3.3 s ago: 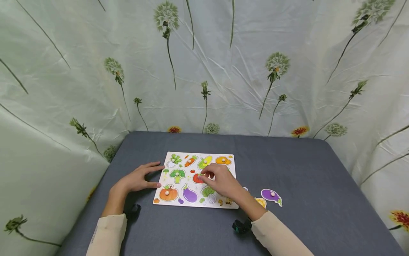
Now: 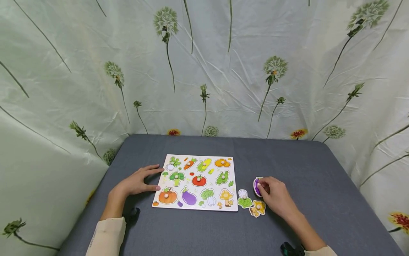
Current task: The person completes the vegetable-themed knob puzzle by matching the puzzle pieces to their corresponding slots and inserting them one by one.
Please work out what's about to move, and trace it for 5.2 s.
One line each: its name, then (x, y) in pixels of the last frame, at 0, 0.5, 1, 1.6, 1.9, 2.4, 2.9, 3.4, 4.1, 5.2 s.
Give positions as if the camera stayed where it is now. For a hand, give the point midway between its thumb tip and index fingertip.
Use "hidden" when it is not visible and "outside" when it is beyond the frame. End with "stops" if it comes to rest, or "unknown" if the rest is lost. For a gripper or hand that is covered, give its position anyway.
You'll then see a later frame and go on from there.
purple eggplant puzzle piece: (259, 187) (234, 182) (211, 186) (191, 191) (188, 194) stops
right hand: (257, 187) (231, 184) (208, 188) (187, 192) (182, 195) (182, 197) (182, 198) (191, 192) (215, 186) (242, 197)

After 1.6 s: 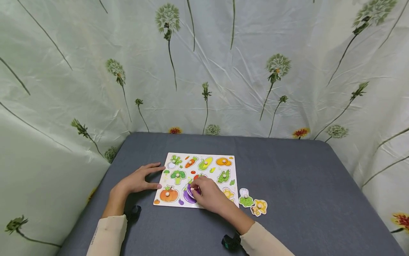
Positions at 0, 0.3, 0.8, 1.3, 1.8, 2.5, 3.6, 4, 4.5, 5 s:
right hand: (189, 191) (184, 194) (183, 196) (183, 197) (192, 191) (216, 185) (243, 196) (242, 198) (244, 198) (246, 193)

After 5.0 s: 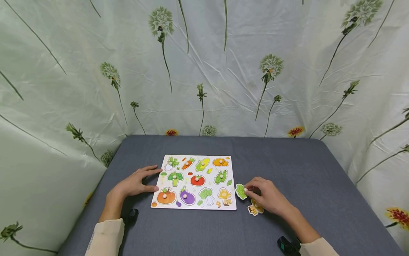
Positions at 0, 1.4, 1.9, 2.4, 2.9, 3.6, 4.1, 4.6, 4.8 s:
green and white cabbage puzzle piece: (243, 192) (217, 191) (209, 194) stops
right hand: (242, 193) (215, 194) (208, 198) (205, 199) (204, 200) (207, 196) (226, 189) (241, 194) (245, 197)

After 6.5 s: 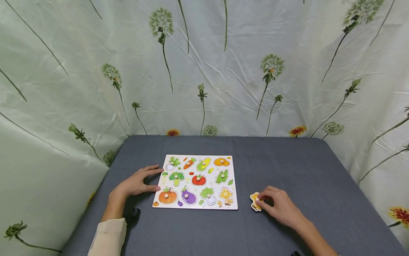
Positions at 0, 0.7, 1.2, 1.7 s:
yellow mushroom puzzle piece: (257, 202) (242, 190) (230, 192) (227, 196)
right hand: (255, 204) (239, 192) (229, 194) (224, 198)

